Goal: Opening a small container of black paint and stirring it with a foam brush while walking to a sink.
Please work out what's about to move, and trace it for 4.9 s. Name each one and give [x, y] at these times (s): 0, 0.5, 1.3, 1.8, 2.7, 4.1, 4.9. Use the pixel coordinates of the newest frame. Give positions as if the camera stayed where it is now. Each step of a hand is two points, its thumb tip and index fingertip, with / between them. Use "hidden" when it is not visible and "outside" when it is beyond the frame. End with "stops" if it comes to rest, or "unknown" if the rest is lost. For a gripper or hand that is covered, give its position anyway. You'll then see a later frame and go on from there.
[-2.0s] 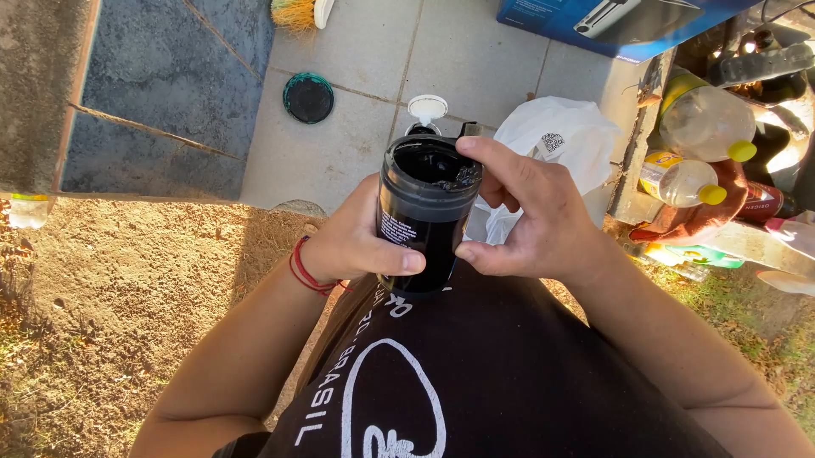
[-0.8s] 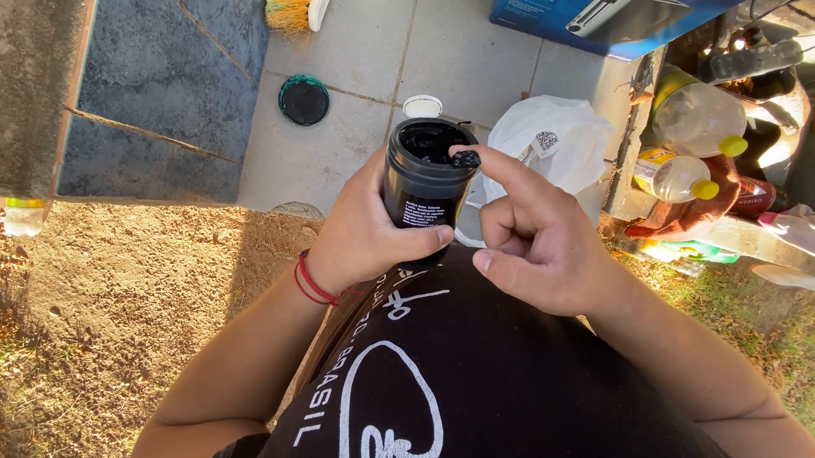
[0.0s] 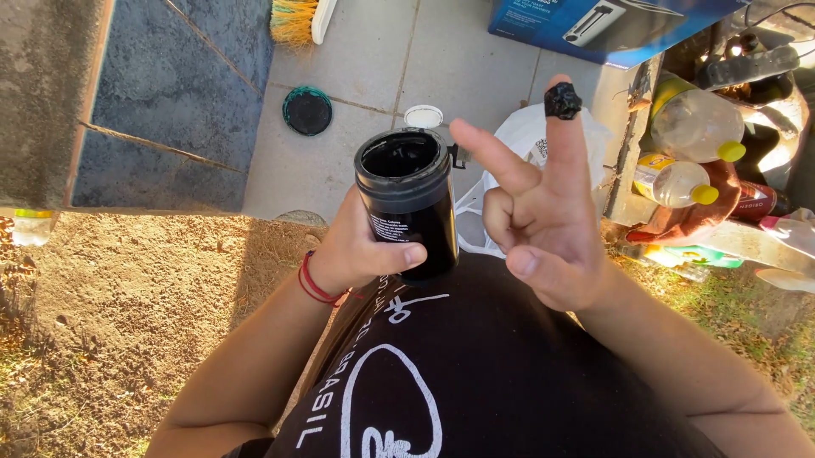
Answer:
black plastic jar: [410, 201] [418, 170] [335, 128] [324, 132] stops
small paint container with white flip lid: [423, 122] [423, 122] [423, 122] [423, 122] [424, 151] [396, 159] [400, 160]
left hand: [431, 249]/[441, 201] [446, 217]/[406, 136] [365, 147]/[323, 115] [356, 145]/[299, 120] [429, 180]/[416, 155] [430, 180]/[412, 162] [431, 184]/[418, 154]
right hand: [511, 257]/[564, 99] [494, 224]/[550, 95] [564, 196]/[553, 101] [554, 231]/[609, 148] [420, 224]/[436, 148] [398, 206]/[401, 140] [456, 166]/[456, 124]

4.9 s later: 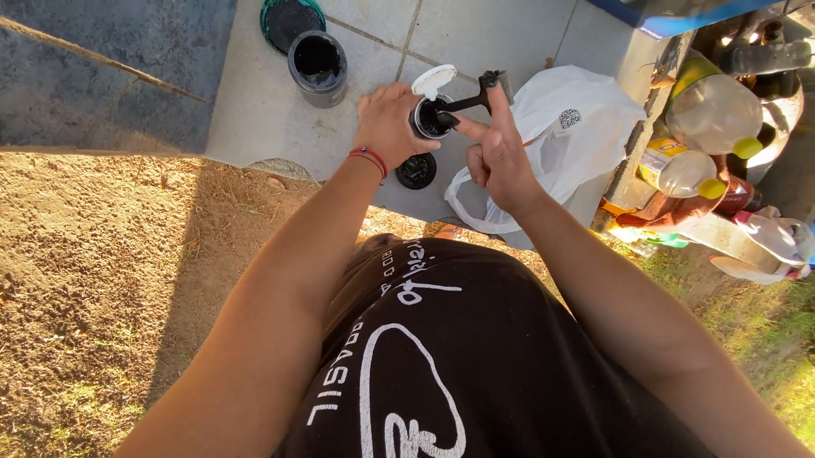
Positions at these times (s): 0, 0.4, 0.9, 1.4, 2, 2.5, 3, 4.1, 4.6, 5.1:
left hand: [438, 144]/[426, 106] [439, 144]/[423, 107] [440, 146]/[422, 107] [432, 141]/[415, 90] [442, 144]/[421, 103] [440, 137]/[419, 99] [439, 130]/[420, 115] [438, 139]/[414, 105] [421, 138]/[408, 82] [422, 198]/[411, 142]
right hand: [496, 135]/[492, 79] [446, 180]/[462, 104] [430, 179]/[433, 120] [455, 169]/[467, 88] [472, 172]/[445, 112] [435, 159]/[428, 116] [442, 161]/[438, 144] [534, 193]/[484, 122] [597, 248]/[587, 125] [656, 232]/[656, 154]

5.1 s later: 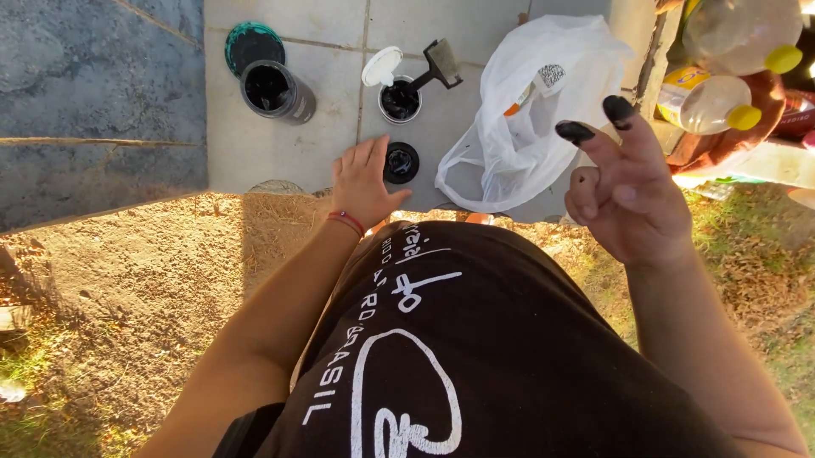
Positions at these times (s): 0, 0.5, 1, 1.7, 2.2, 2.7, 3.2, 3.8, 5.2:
black plastic jar: [278, 92] [278, 92] [278, 92] [278, 92] [278, 92] [278, 92] [295, 99] [350, 131] [498, 143]
black round jar lid: [400, 163] [404, 173] [403, 172] [380, 159] [239, 150] [274, 84] [275, 85] [308, 131] [477, 156]
left hand: [409, 192]/[386, 139] [412, 198]/[399, 149] [416, 204]/[402, 142] [395, 187]/[373, 132] [266, 181]/[225, 136] [288, 111]/[271, 54] [296, 109]/[263, 59] [361, 167]/[323, 78] outside
right hand: [619, 196]/[612, 107] [562, 206]/[546, 111] [672, 181]/[533, 91] outside/[781, 140] [643, 216]/[713, 120] [619, 214]/[684, 131] [617, 216]/[672, 137] [621, 197]/[605, 100] [749, 67]/[583, 68]

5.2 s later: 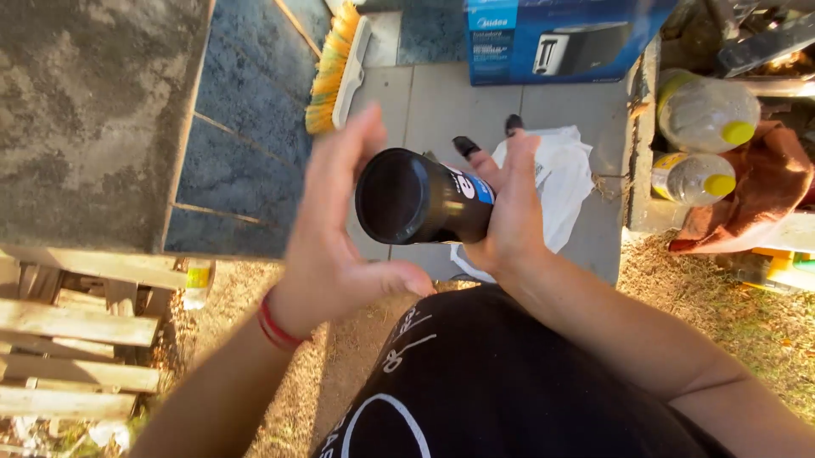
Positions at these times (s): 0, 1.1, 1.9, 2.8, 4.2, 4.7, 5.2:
black plastic jar: [446, 204] [454, 252] [498, 288] [534, 230] outside hidden hidden
black round jar lid: [392, 196] [420, 279] [491, 293] [521, 231] outside hidden hidden
left hand: [420, 295]/[370, 114] [458, 287]/[463, 265] [522, 310]/[525, 301] [492, 259]/[570, 242] outside [380, 103]/[378, 61] [389, 237]/[399, 221]
right hand: [531, 131]/[460, 147] [511, 166]/[442, 179] [474, 228]/[461, 216] [526, 200]/[509, 205] [716, 339]/[798, 318] [689, 207]/[588, 177] [581, 154]/[472, 154]

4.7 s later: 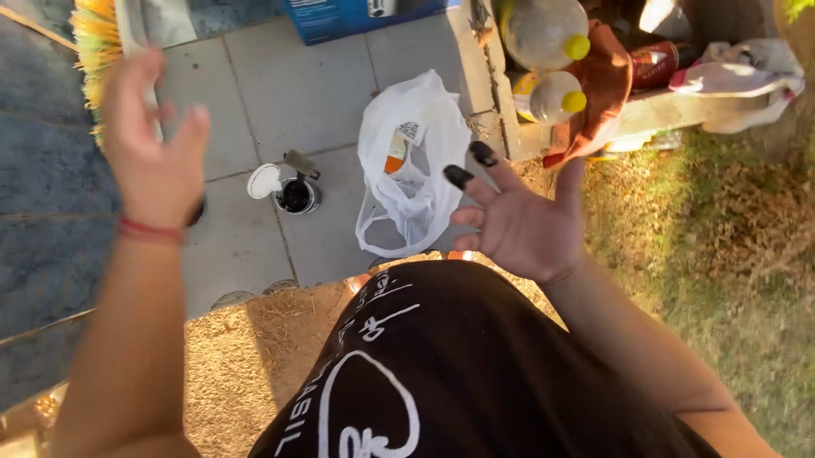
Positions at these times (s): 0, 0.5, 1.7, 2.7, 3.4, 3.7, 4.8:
paintbrush with orange bristles: [396, 153] [396, 153] [396, 153] [417, 135] [424, 169] [456, 192] [581, 202]
left hand: [201, 116]/[169, 59] [286, 256]/[290, 234] [399, 217]/[415, 205] [404, 144]/[397, 142] [408, 199]/[384, 177] [441, 216]/[450, 217] [524, 243]/[528, 252]
right hand: [580, 160]/[481, 153] [471, 136]/[351, 169] [527, 254]/[539, 204] [664, 169]/[664, 118] [644, 150]/[632, 87] [634, 138]/[627, 53] outside

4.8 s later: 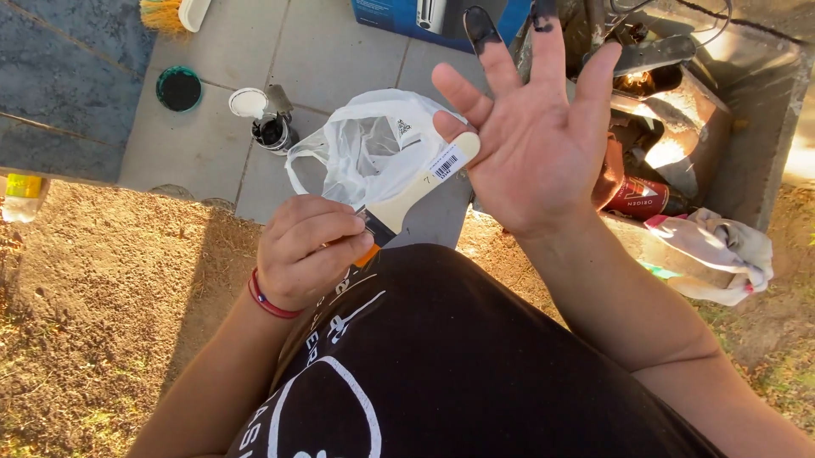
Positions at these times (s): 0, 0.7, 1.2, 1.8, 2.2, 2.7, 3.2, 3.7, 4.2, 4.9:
paintbrush with orange bristles: [405, 204] [413, 212] [437, 196] [440, 200] [436, 215] [423, 235] [421, 234] [416, 242] [412, 215] [401, 206]
left hand: [370, 231]/[367, 239] [374, 238]/[372, 244] [426, 201]/[423, 208] [441, 195]/[423, 221] [431, 199]/[423, 224] [444, 224]/[423, 247] [430, 220]/[425, 226] [442, 235]/[436, 224] [428, 216]/[431, 231] [436, 216]/[428, 229]
right hand: [616, 60]/[546, 5] [613, 60]/[532, 15] [585, 60]/[505, 49] [595, 67]/[508, 62] [582, 69]/[494, 75] [578, 82]/[481, 81] [640, 120]/[551, 52] [680, 152]/[593, 42] [672, 301]/[685, 118] [669, 308]/[695, 133]

